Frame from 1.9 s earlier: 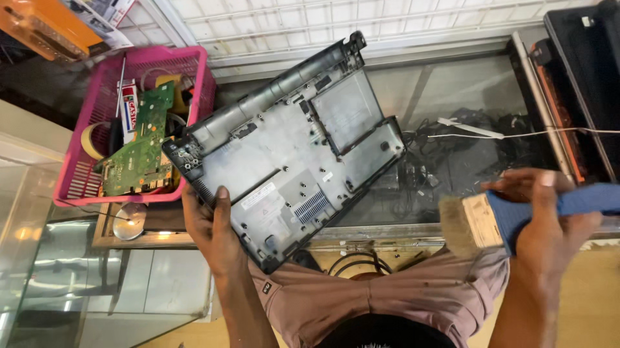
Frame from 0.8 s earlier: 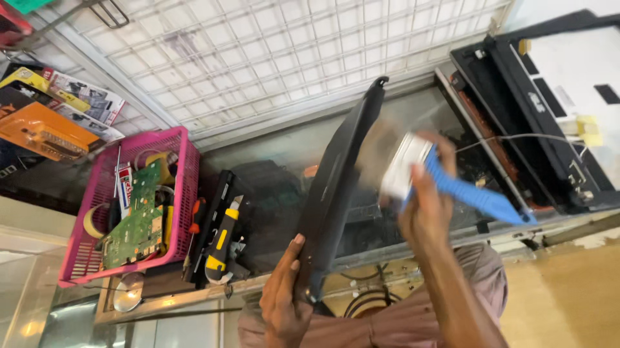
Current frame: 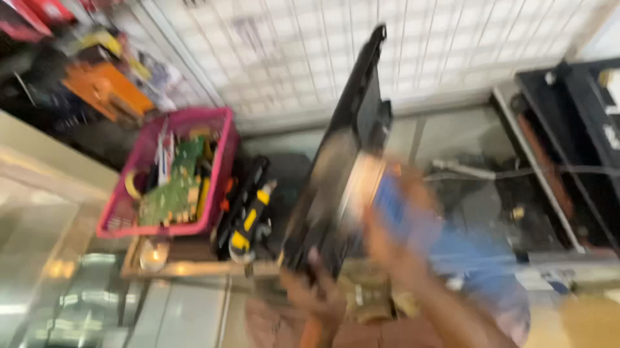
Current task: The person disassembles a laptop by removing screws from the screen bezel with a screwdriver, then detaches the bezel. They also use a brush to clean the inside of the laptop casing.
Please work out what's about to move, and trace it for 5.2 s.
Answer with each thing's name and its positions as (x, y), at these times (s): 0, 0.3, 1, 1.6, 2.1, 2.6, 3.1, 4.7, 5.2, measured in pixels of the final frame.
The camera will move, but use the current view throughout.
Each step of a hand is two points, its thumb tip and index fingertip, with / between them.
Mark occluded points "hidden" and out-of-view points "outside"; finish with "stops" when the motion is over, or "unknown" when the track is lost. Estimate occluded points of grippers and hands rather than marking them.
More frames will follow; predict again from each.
black laptop bottom casing: (339, 159) (335, 161) (319, 186) (319, 193) (329, 166) (383, 110) (322, 139) (246, 183) (191, 163)
blue-handled paintbrush: (392, 201) (420, 130) (427, 78) (430, 60) (456, 56) (292, 144) (393, 54) (506, 137) (446, 198)
left hand: (312, 255)/(291, 253) (305, 260)/(280, 260) (270, 249)/(249, 234) (256, 259)/(238, 244) (259, 230)/(232, 223) (291, 185)/(272, 169) (265, 205)/(256, 197) (187, 249)/(167, 242) (147, 220)/(156, 212)
right hand: (384, 237)/(386, 223) (395, 113)/(399, 99) (395, 77)/(396, 62) (400, 71)/(395, 48) (429, 56)/(424, 43) (249, 185)/(230, 157) (359, 50)/(357, 73) (510, 133)/(504, 127) (424, 194)/(424, 184)

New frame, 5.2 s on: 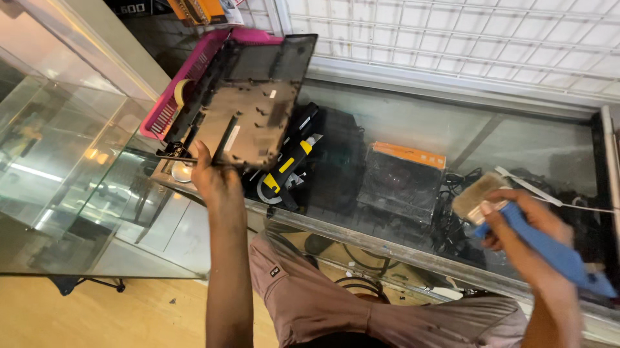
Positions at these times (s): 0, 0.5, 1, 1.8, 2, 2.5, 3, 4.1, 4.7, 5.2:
black laptop bottom casing: (244, 102) (218, 106) (219, 104) stops
blue-handled paintbrush: (509, 220) (495, 209) (502, 292) (485, 281) outside (580, 324) (602, 249) (551, 207) (545, 202) (545, 202)
ASUS laptop lid with black bezel: hidden outside outside outside outside (476, 173) (417, 196) (400, 188) stops
left hand: (197, 141)/(205, 137) (223, 149)/(233, 154) outside outside (604, 210)/(598, 213) (455, 205)/(470, 214) (438, 265)/(457, 231) (446, 264)/(447, 233) stops
right hand: (484, 208)/(488, 199) (477, 211)/(479, 188) (474, 267)/(485, 249) (465, 262)/(475, 247) (467, 283)/(477, 263) (560, 310)/(589, 307) (600, 251)/outside (556, 266)/(548, 246) (524, 274)/(504, 253) (515, 254)/(508, 248)

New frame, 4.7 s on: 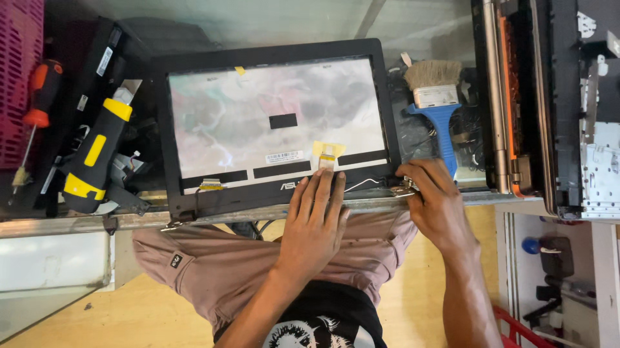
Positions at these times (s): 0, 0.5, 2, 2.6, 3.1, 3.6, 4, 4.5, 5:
right hand: (418, 187)/(398, 174) (408, 172)/(401, 168) (399, 182)/(400, 174) (396, 177)/(400, 172) (412, 164)/(407, 159) (396, 165)/(403, 172) (398, 134)/(406, 132) (350, 125)/(349, 129) (348, 118)/(351, 112)

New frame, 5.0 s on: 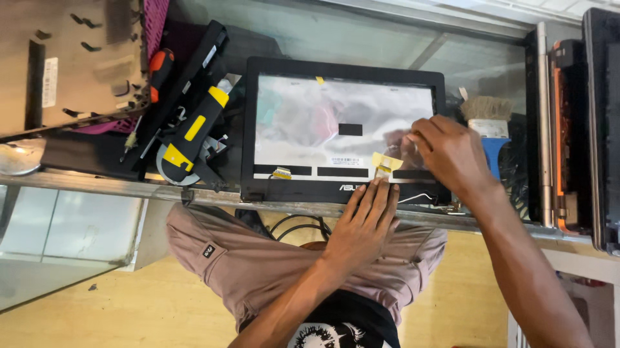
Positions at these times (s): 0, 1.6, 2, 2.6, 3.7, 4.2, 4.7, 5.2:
ASUS laptop lid with black bezel: (345, 133) (345, 133) (345, 133) (345, 133) (347, 138) (363, 137) (366, 131) (366, 131)
yellow and black utility knife: (196, 129) (196, 129) (198, 124) (345, 213) (481, 169) (475, 164) (468, 155) (459, 144)
left hand: (400, 219)/(399, 188) (189, 185)/(180, 172) (205, 147)/(188, 126) (330, 229)/(335, 207) (409, 225)/(441, 193) (430, 251)/(446, 221) (132, 155)/(103, 146) (120, 161)/(146, 172)
right hand: (407, 138)/(411, 133) (282, 335)/(275, 329) (352, 306)/(339, 282) (422, 271)/(408, 219) (472, 174)/(482, 149) (466, 141)/(481, 132) (419, 144)/(423, 132) (338, 166)/(337, 152)

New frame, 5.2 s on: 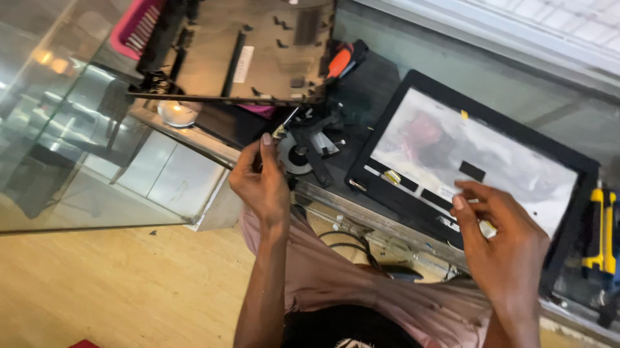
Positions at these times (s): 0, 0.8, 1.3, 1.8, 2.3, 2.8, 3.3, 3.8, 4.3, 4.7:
orange and black screwdriver: (327, 77) (489, 176) (445, 176) (406, 181) (387, 187) (394, 186) (397, 181) (383, 184) (456, 174) (506, 188)
left hand: (267, 136)/(279, 151) (368, 207)/(361, 188) (356, 206)/(356, 191) (353, 205)/(360, 191) (365, 190)/(381, 178) (386, 185)/(379, 184) (385, 184)/(381, 187) (389, 182)/(381, 186) (394, 172)/(398, 159) (369, 175)/(382, 170)
right hand: (460, 196)/(460, 183) (481, 173)/(530, 141) (433, 169)/(462, 151) (401, 200)/(395, 180) (449, 212)/(372, 154) (389, 191)/(389, 166) (417, 187)/(403, 176) (417, 184)/(408, 156) (467, 183)/(459, 158) (535, 189)/(542, 165)

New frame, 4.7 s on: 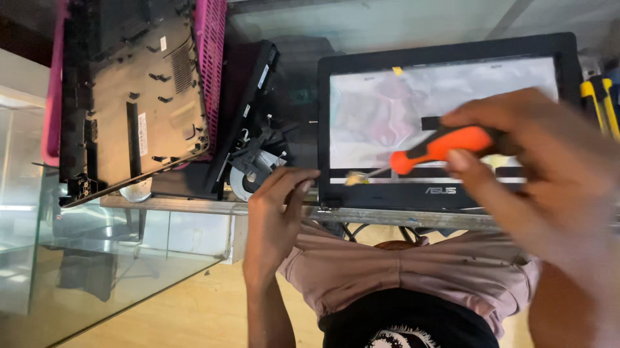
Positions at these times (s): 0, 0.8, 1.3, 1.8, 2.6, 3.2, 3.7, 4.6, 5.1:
orange and black screwdriver: (441, 148) (445, 159) outside outside outside outside outside outside outside
left hand: (308, 186)/(320, 175) (317, 216)/(306, 196) (440, 209)/(454, 201) (542, 235)/(568, 199) (535, 239)/(563, 202) outside outside (616, 225)/(617, 222) (608, 207)/(619, 124)
right hand: (450, 151)/(449, 121) (459, 155)/(463, 137) outside outside outside outside unknown

